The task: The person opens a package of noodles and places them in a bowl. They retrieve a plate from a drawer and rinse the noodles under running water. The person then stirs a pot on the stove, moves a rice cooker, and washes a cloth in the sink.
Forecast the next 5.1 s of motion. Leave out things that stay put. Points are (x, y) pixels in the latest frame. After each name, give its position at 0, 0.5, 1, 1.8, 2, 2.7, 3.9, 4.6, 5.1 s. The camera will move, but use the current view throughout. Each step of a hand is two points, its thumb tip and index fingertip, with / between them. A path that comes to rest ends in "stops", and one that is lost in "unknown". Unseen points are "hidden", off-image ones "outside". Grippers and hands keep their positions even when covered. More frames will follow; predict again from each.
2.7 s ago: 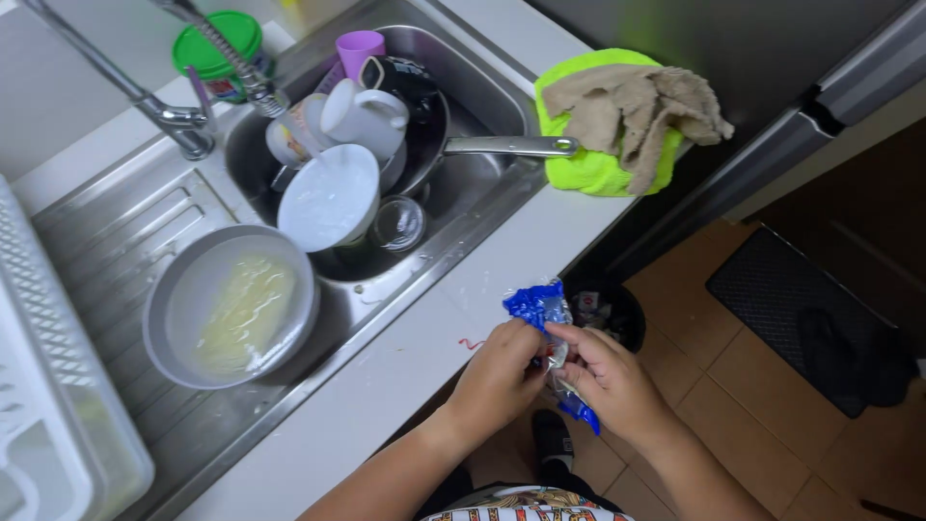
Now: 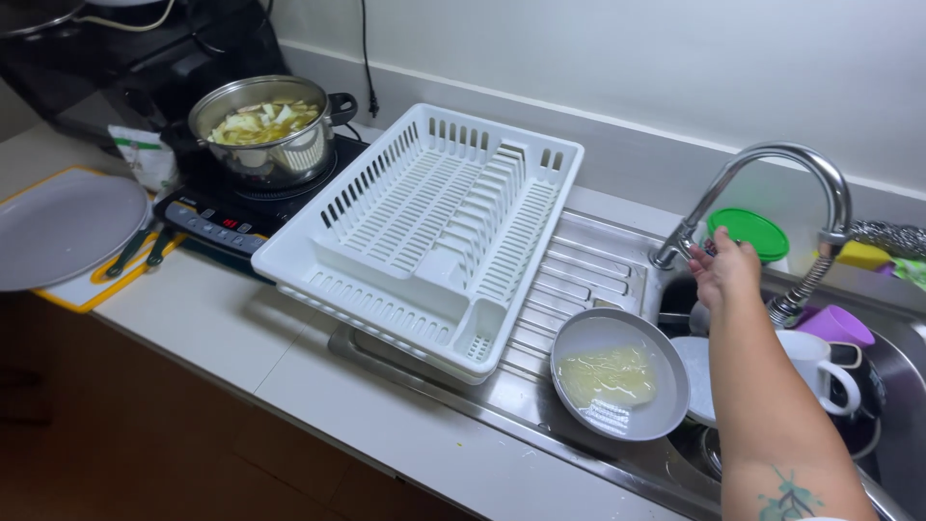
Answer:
grey bowl of noodles: (619, 373) (619, 373) (644, 380) (477, 438) (368, 420) (270, 331) (216, 308) stops
chrome faucet handle: (692, 252) (726, 255) (726, 255) hidden hidden hidden hidden hidden hidden
right hand: (719, 228)/(723, 233) (683, 277)/(713, 250) (680, 355)/(673, 355) (536, 424)/(547, 414) (427, 407)/(439, 398) (317, 326)/(322, 328) (122, 305)/(132, 324) (165, 300)/(171, 286) (127, 275)/(157, 270)

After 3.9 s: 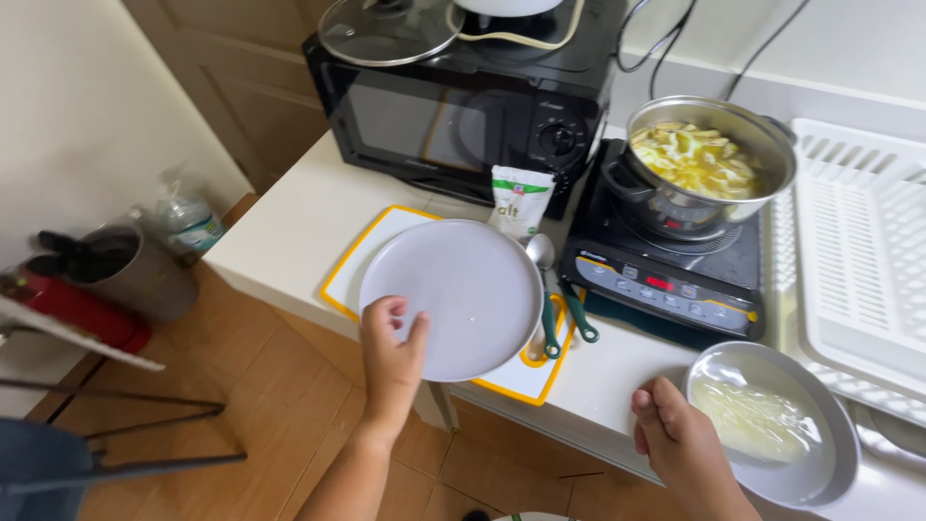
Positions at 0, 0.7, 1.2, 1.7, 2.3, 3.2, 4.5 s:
green-handled spoon: (546, 292) (546, 292) (545, 287) (554, 284) (798, 137) (745, 108) (729, 166)
large grey plate: (451, 298) (451, 298) (451, 298) (428, 282) (430, 265) stops
left hand: (427, 318)/(407, 305) (600, 384)/(603, 375) (527, 387)/(524, 369) (487, 369)/(483, 351) (632, 383)/(640, 356) (618, 390)/(627, 372) (551, 217)/(551, 205)
right hand: (634, 396)/(641, 416) (822, 425)/(835, 408) (544, 337)/(565, 327) (584, 311)/(586, 329) (851, 146)/(840, 140) (783, 112)/(767, 106) (791, 169)/(758, 152)

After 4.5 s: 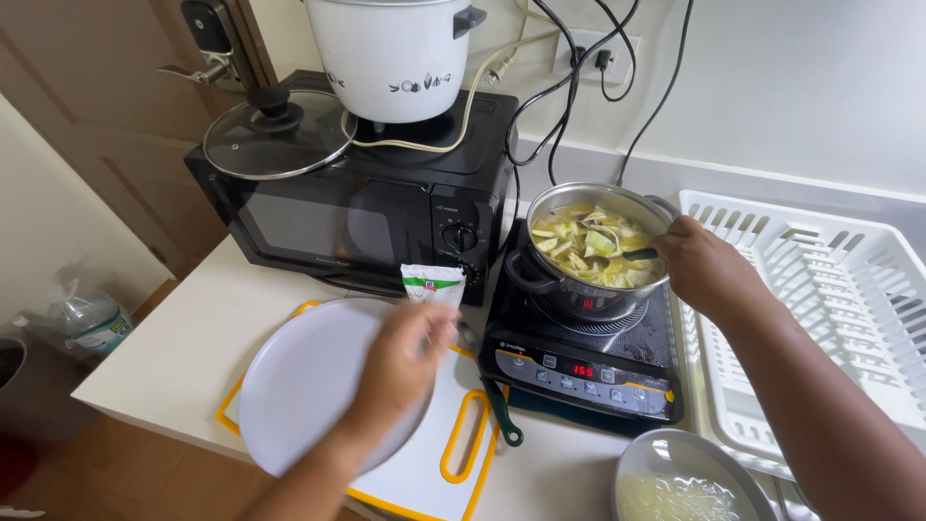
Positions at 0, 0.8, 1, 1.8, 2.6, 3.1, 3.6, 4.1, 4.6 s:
green-handled spoon: (625, 255) (595, 258) (596, 258) (651, 256) (762, 468) (761, 456) (754, 499) (750, 497) (712, 494)
glass pot lid with black knob: (279, 133) (282, 136) (283, 142) (333, 192) (619, 242) (624, 238) (642, 243) (637, 262) (637, 262)
left hand: (450, 329)/(450, 316) (294, 118)/(251, 79) (298, 122)/(271, 89) (340, 159)/(326, 105) (639, 225)/(627, 206) (637, 229)/(628, 206) (660, 241)/(635, 180) (653, 452)/(638, 373) (549, 435)/(528, 375)
right hand: (678, 258)/(647, 241) (641, 269)/(632, 249) (644, 268)/(638, 251) (701, 284)/(700, 264) outside/(832, 517) outside/(827, 504) outside outside/(809, 503) (791, 514)/(779, 472)

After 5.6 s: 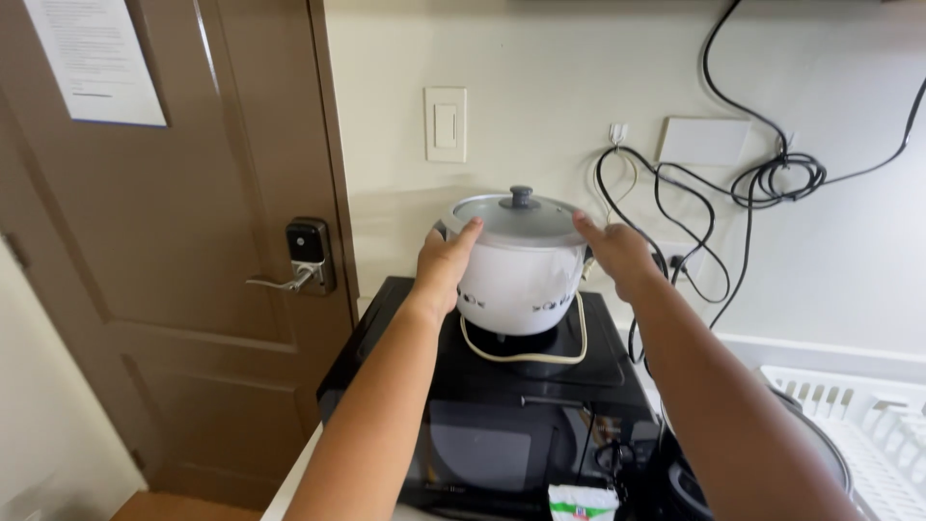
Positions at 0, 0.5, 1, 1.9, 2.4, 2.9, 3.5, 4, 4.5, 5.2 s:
metal rice cooker inner pot: (521, 234) (510, 226) (531, 231) (560, 469) (566, 491) (555, 483) (570, 511) hidden hidden outside
glass rice cooker lid with grey knob: (519, 214) (513, 199) (536, 212) (572, 473) (581, 496) (767, 478) (696, 516) outside outside outside
left hand: (477, 221)/(462, 228) (470, 217)/(456, 211) (490, 268)/(432, 219) outside/(473, 473) outside/(465, 477) outside/(484, 496) outside/(499, 506) unknown
right hand: (578, 216)/(598, 240) (566, 216)/(570, 223) (609, 260)/(622, 226) outside/(616, 423) (573, 511)/(582, 466) (793, 442)/(745, 431) (713, 467)/(692, 456) outside outside outside

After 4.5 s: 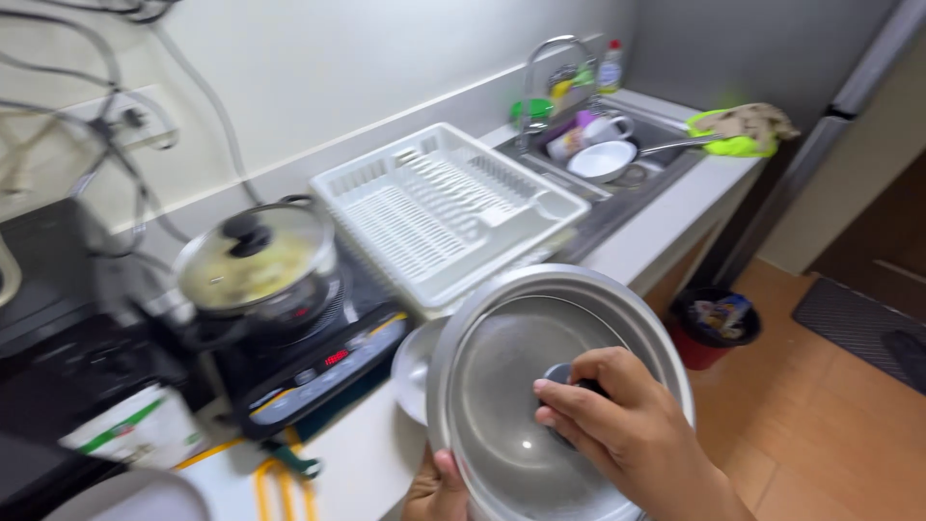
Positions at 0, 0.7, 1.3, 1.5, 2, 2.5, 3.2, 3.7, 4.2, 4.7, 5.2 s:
metal rice cooker inner pot: hidden (731, 239) (680, 125) (649, 97) (619, 71) (580, 98) (575, 105) (633, 95) hidden hidden hidden
glass rice cooker lid with grey knob: (557, 401) (734, 248) (696, 125) (674, 96) (631, 134) (600, 150) (566, 161) hidden hidden hidden hidden
right hand: (539, 415)/(539, 387) (742, 226)/(739, 222) (707, 116)/(703, 106) (686, 88)/(681, 80) (636, 117)/(630, 114) (605, 138)/(599, 136) (582, 156)/(576, 157) (623, 146)/(609, 133) (599, 371)/(569, 375) (430, 373)/(403, 374) (283, 498)/(254, 466)

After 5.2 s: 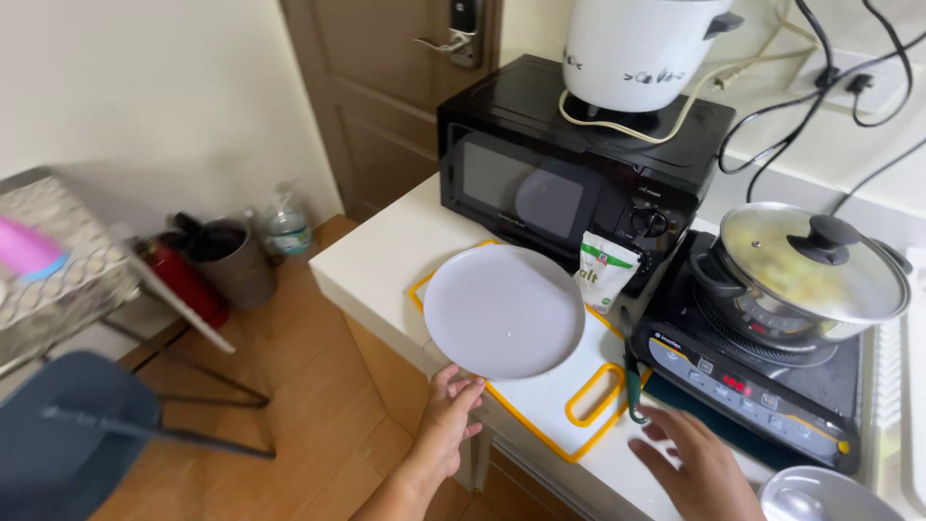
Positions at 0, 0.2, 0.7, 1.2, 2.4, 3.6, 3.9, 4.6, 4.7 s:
white and green salt pouch: (605, 271) (605, 271) (585, 272) (586, 268) (618, 264) stops
green-handled knife: (632, 370) (632, 370) (632, 370) (632, 370) (671, 415) (684, 441) (684, 441) hidden hidden
large grey plate: (503, 311) (503, 316) (489, 304) (484, 304) (467, 331) (407, 287) (418, 287) (649, 448) outside
white cutting board with orange rim: (547, 373) (547, 373) (547, 373) (547, 373) (547, 373) (524, 358) (531, 373) outside outside
left hand: (480, 381)/(458, 367) (460, 367)/(443, 360) (454, 359)/(451, 359) (454, 358)/(448, 362) (409, 375)/(409, 358) (346, 347)/(351, 314) (353, 347)/(358, 311) outside/(547, 478) outside
right hand: (633, 441)/(643, 403) (612, 333)/(629, 304) (597, 269)/(612, 252) (596, 277)/(607, 265) (611, 420)/(639, 431) (592, 402)/(614, 421) (608, 414)/(594, 420) outside unknown

